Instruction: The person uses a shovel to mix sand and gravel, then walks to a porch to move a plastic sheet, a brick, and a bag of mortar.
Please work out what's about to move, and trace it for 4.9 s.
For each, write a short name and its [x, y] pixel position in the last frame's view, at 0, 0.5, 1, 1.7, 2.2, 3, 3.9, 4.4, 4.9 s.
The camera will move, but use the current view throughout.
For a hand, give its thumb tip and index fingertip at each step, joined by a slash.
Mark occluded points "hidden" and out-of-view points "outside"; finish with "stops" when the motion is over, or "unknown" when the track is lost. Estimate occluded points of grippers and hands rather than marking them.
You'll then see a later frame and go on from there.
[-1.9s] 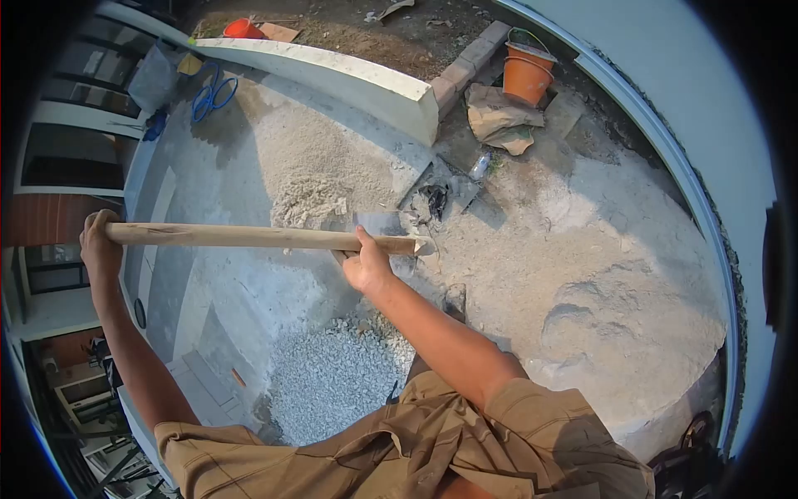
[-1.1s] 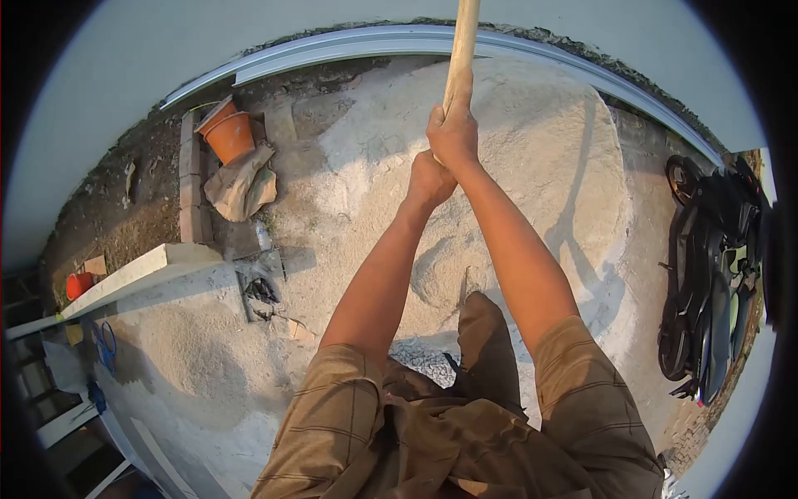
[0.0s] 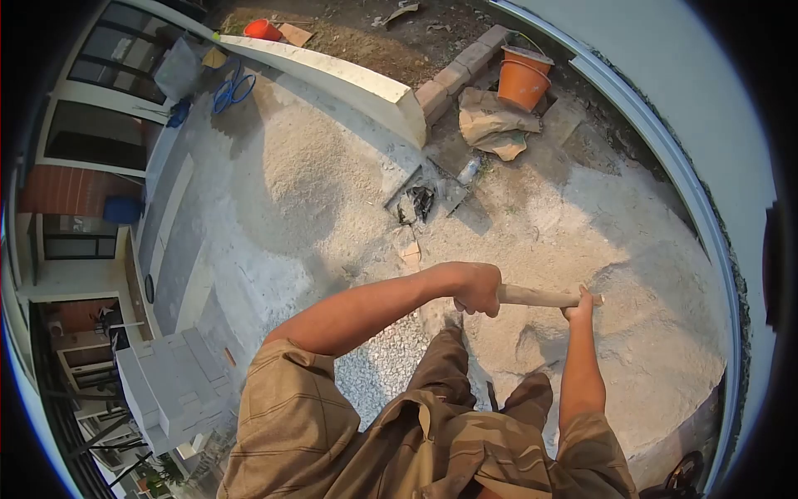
wooden-handled hoe: [539, 297] [225, 218] [662, 303] [606, 356] [537, 357] [414, 257] [586, 386] [478, 346] [299, 253]
left hand: [489, 308]/[481, 304] [125, 219]/[126, 206] [544, 354]/[542, 338] [581, 406]/[574, 407] [483, 381]/[471, 367] [266, 293]/[268, 282] [559, 418]/[547, 416] [390, 365]/[390, 352] [147, 267]/[145, 259]
right hand: [576, 284]/[570, 289] [310, 211]/[309, 217] [684, 275]/[693, 276] [583, 365]/[580, 365] [584, 346]/[578, 346] [474, 228]/[483, 228] [564, 388]/[562, 388] [547, 329]/[542, 330] [347, 238]/[351, 242]

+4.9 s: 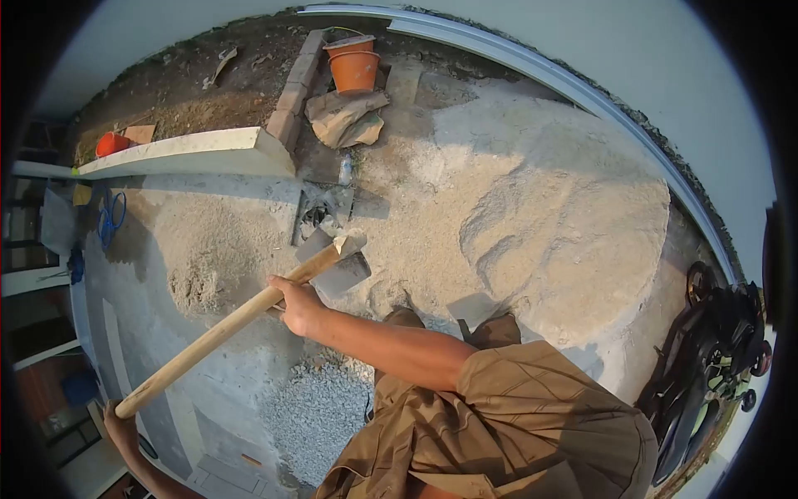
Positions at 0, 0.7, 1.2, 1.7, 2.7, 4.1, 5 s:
wooden-handled hoe: [243, 316] [590, 97] [550, 210] [476, 255] [491, 236] [452, 311] [576, 248]
left hand: [129, 410]/[123, 404] [566, 181]/[556, 177] [554, 272]/[544, 276] [467, 288]/[459, 291] [414, 337]/[408, 325] [386, 369]/[378, 362] [426, 336]/[418, 327]
right hand: [274, 277]/[279, 279] [568, 132]/[592, 122] [539, 232]/[539, 230] [500, 222]/[495, 228] [529, 173]/[533, 171] [511, 254]/[507, 259] [616, 230]/[620, 228]

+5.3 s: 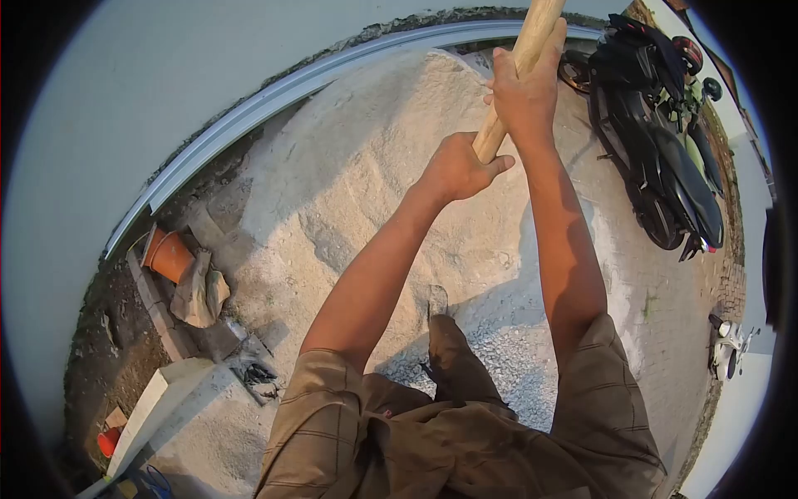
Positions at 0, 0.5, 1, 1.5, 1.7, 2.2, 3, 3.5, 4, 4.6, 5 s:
wooden-handled hoe: [534, 37] [490, 183] [474, 184] [308, 448] outside [349, 337] [508, 206] [482, 235] outside [360, 351] [607, 47]
left hand: [503, 174]/[478, 171] [493, 249]/[483, 255] [472, 235]/[466, 244] outside outside [343, 434]/[341, 426] [510, 265]/[506, 268] [477, 298]/[471, 305] outside [345, 442]/[341, 432] [562, 156]/[543, 150]
right hand: [497, 55]/[556, 33] [478, 221]/[492, 209] [460, 206]/[463, 207] [324, 382]/[328, 384] [259, 476]/[266, 478] [348, 281]/[353, 278] [496, 238]/[510, 222] [469, 242]/[470, 244] [285, 457]/[288, 460] [370, 269]/[374, 267] [567, 87]/[600, 76]

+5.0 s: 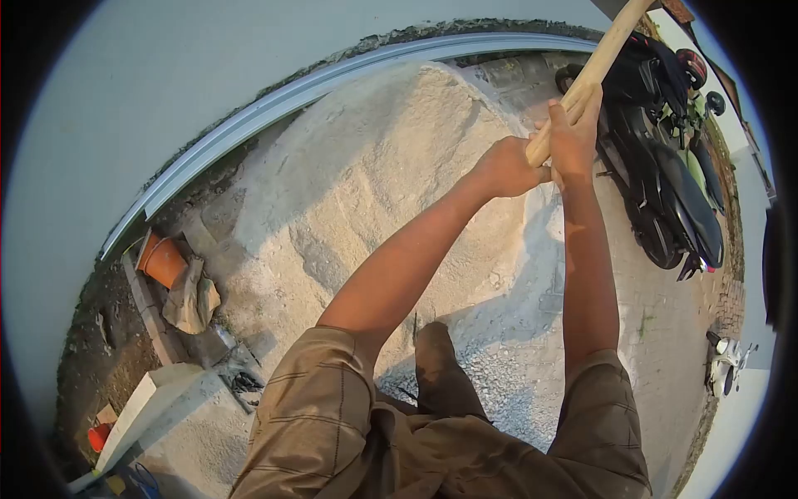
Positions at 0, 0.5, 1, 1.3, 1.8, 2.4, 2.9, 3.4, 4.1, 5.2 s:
wooden-handled hoe: [601, 60] [482, 211] [426, 295] [299, 457] outside [576, 58] [454, 202] [401, 269] outside [419, 258]
left hand: [545, 184]/[525, 176] [474, 279]/[465, 281] [400, 353]/[398, 355] outside outside [514, 195]/[497, 184] [455, 271]/[442, 273] [377, 333]/[375, 339] outside [421, 305]/[414, 309]
right hand: [553, 106]/[592, 93] [462, 250]/[480, 237] [430, 265]/[433, 267] [318, 382]/[321, 382] [239, 446]/[244, 446] [527, 105]/[572, 89] [439, 240]/[453, 233] [403, 254]/[405, 255] [210, 482]/[215, 484] [409, 282]/[421, 265]

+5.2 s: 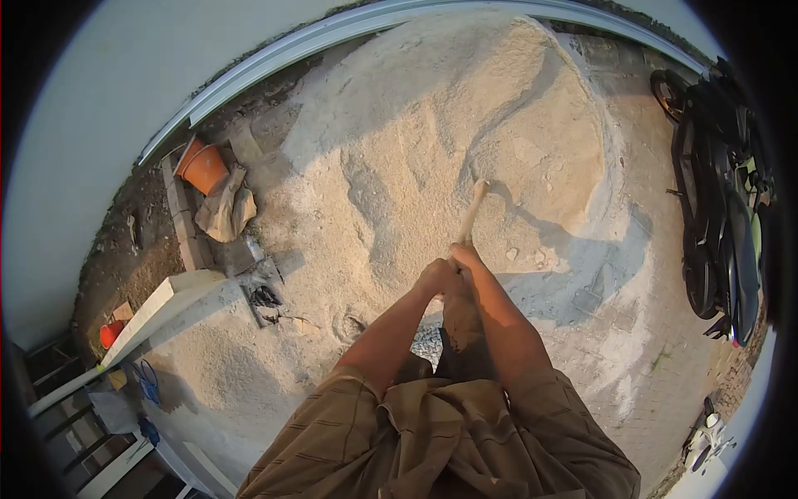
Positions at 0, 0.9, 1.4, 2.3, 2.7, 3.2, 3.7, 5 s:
wooden-handled hoe: [471, 218] [183, 453] [264, 343] [426, 281] [372, 323] [199, 445] [257, 369] [449, 290]
left hand: [460, 270]/[452, 272] [152, 492]/[147, 487] [266, 416]/[266, 407] [430, 328]/[419, 328] [346, 384]/[338, 378] [173, 493]/[169, 489] [244, 443]/[239, 435] [411, 353]/[400, 352]
right hand: [454, 240]/[471, 225] [221, 396]/[225, 398] [257, 296]/[269, 286] [411, 299]/[412, 302] [382, 291]/[387, 296] [235, 372]/[239, 372] [245, 339]/[256, 334] [450, 271]/[451, 273]

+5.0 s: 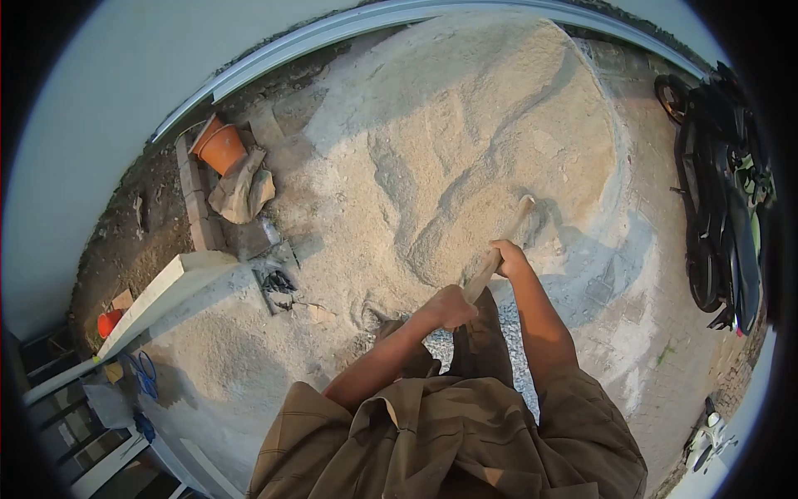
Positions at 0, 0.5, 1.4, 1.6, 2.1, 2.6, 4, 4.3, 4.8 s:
wooden-handled hoe: [496, 253] [192, 455] [698, 142] [671, 158] [568, 241] [287, 397] [526, 250] [519, 253] [333, 364]
left hand: [468, 311]/[454, 313] outside/[155, 497] [637, 234]/[619, 224] [625, 236]/[616, 235] [554, 290]/[549, 295] [244, 474]/[244, 465] [506, 297]/[493, 291] [522, 295]/[510, 292] [272, 444]/[273, 435]
right hand: [492, 240]/[490, 244] [229, 389]/[234, 393] [661, 160]/[687, 151] [636, 185]/[653, 183] [553, 249]/[550, 253] [322, 322]/[326, 323] [505, 259]/[516, 258] [508, 257]/[505, 260] [378, 274]/[382, 275]

